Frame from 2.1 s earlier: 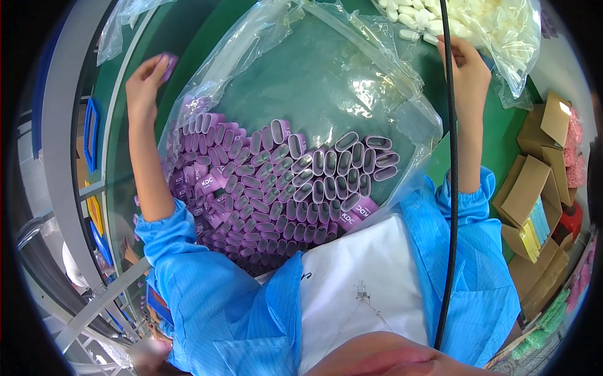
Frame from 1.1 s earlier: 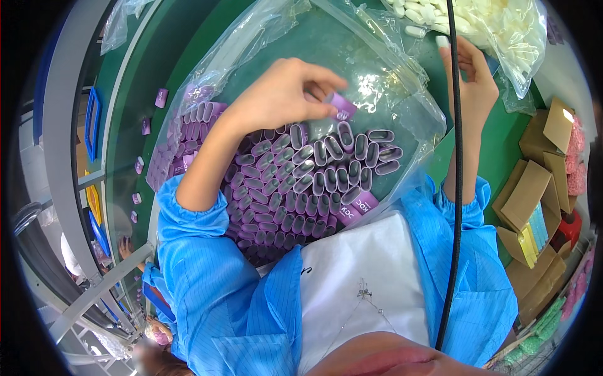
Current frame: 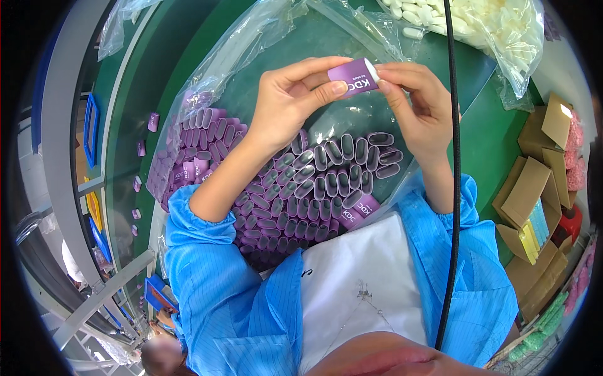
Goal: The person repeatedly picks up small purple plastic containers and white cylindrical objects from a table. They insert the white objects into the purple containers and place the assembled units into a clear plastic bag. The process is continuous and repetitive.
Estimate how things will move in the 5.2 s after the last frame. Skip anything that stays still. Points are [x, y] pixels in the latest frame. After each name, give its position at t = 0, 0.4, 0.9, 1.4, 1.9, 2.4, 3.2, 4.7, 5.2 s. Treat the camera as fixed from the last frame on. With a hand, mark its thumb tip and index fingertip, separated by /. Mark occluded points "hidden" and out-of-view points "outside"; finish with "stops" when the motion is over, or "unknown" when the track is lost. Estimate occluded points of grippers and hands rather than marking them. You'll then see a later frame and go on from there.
purple KDC container: [352, 78] [237, 28] [195, 78] [144, 182] stops
purple KDC container: [381, 139] [381, 139] [381, 139] [366, 104] [362, 83] [352, 81] [353, 85] [150, 144] [150, 144]
purple KDC container: [390, 157] [390, 157] [390, 157] [390, 157] [390, 157] [390, 157] [390, 157] [376, 90] [367, 103]
white oblong insert: [371, 70] [249, 23] hidden hidden hidden hidden hidden hidden hidden
white oblong insert: [413, 33] [413, 33] [408, 31] [441, 45] [385, 75] [380, 76] [369, 76] hidden hidden
white oblong insert: hidden hidden hidden hidden hidden hidden hidden [393, 90] [381, 102]
left hand: [341, 87]/[345, 60] [227, 39]/[228, 25] [186, 56]/[176, 42] [377, 115]/[375, 103] [353, 92]/[357, 69] [341, 86]/[348, 65] [336, 87]/[346, 65] [374, 106]/[382, 79] [363, 115]/[375, 89]
right hand: [378, 87]/[380, 74] [430, 57]/[431, 47] [408, 38]/[406, 25] [438, 53]/[441, 42] [388, 84]/[388, 72] [386, 93]/[386, 78] [375, 102]/[379, 88] [399, 101]/[401, 86] [389, 111]/[392, 99]

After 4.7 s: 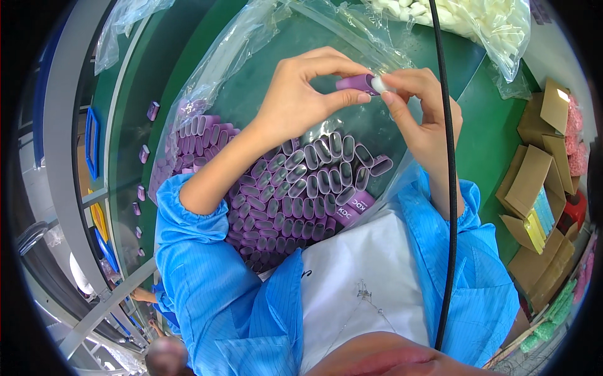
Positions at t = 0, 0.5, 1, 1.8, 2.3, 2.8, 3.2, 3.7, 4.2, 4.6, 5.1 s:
purple KDC container: [356, 86] [345, 99] [339, 109] [210, 103] [153, 109] stops
purple KDC container: [364, 155] [364, 155] [364, 155] [364, 155] [366, 155] [351, 88] [347, 91] [351, 91] [193, 46] [183, 60] [159, 100]
purple KDC container: [349, 149] [349, 149] [349, 149] [349, 149] [349, 149] [349, 149] [349, 149] [349, 149] [349, 149] [349, 149] [352, 132]
white oblong insert: [379, 85] [366, 98] [351, 99] hidden hidden hidden hidden hidden hidden hidden hidden
white oblong insert: hidden hidden hidden hidden [415, 22] [374, 82] [367, 81] [372, 84] [201, 36] hidden hidden
left hand: [362, 103]/[367, 75] [351, 112]/[361, 85] [342, 118]/[353, 92] [204, 53]/[200, 36] [356, 153]/[372, 146] [340, 99]/[347, 73] [340, 104]/[345, 76] [344, 103]/[350, 73] [181, 54]/[189, 45] [167, 70]/[158, 59] [355, 143]/[355, 121]
right hand: [386, 95]/[386, 79] [376, 106]/[377, 94] [370, 118]/[364, 104] outside [420, 29]/[422, 21] [379, 90]/[379, 78] [371, 92]/[372, 80] [379, 95]/[378, 83] [409, 26]/[411, 17] outside [391, 37]/[395, 26]

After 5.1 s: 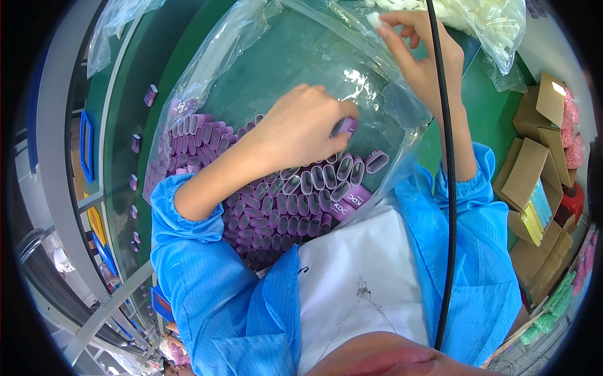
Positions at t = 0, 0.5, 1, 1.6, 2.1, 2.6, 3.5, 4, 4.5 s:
purple KDC container: [345, 127] [336, 81] [334, 75] [339, 99] [336, 92] [208, 42] [158, 94] stops
purple KDC container: [377, 162] [377, 162] [377, 162] [377, 162] [377, 162] [377, 162] [382, 146] [349, 89] [347, 86]
white oblong insert: [375, 20] [359, 73] [356, 70] [360, 98] [351, 83] hidden hidden hidden hidden
left hand: [348, 138]/[348, 115] [337, 97]/[336, 68] [335, 93]/[334, 64] [334, 112]/[342, 83] [330, 103]/[340, 81] [204, 51]/[206, 42] [375, 156]/[378, 131] [344, 99]/[342, 74] [342, 97]/[343, 72]
right hand: [384, 30]/[388, 19] [366, 81]/[364, 69] [369, 85]/[366, 70] [371, 104]/[366, 92] [355, 110]/[361, 97] [382, 4]/outside [400, 18]/[402, 7] [369, 91]/[368, 73] [374, 97]/[376, 81]

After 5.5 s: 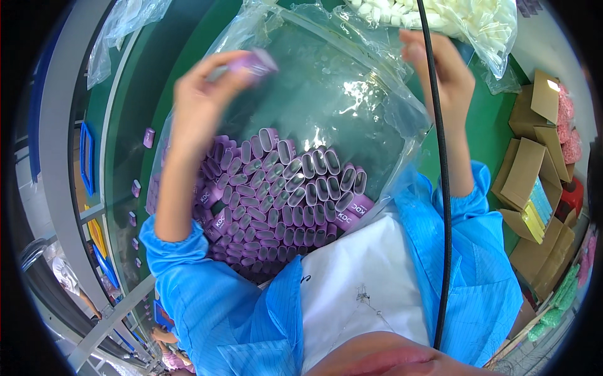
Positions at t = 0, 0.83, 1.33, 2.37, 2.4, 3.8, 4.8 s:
purple KDC container: [253, 65] [162, 118] stops
purple KDC container: [360, 181] [360, 181] [354, 123] [335, 111] [334, 109] [155, 82] [152, 110]
purple KDC container: [333, 162] [333, 162] [333, 162] [333, 162] [333, 162] [333, 162] [332, 101]
left hand: [241, 72]/[241, 56] [364, 190]/[360, 159] [348, 127]/[347, 109] [333, 118]/[337, 91] [333, 117]/[337, 90] [154, 83]/[153, 77] [330, 112]/[329, 86]
right hand: [405, 51]/[404, 35] outside outside [360, 105]/[361, 100] [358, 103]/[359, 98] [384, 0]/outside [361, 94]/[359, 84]

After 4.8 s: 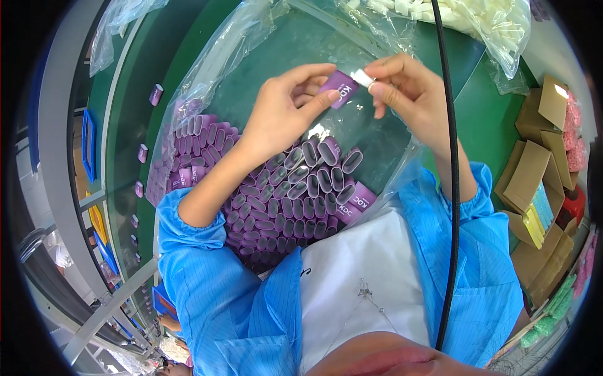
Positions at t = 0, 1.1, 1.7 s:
purple KDC container: [338, 89] [344, 101] [163, 67]
white oblong insert: [363, 79] [353, 93] hidden
left hand: [336, 101]/[337, 74] [344, 111]/[349, 79] [159, 68]/[159, 60]
right hand: [369, 84]/[367, 74] [361, 114]/[364, 97] outside

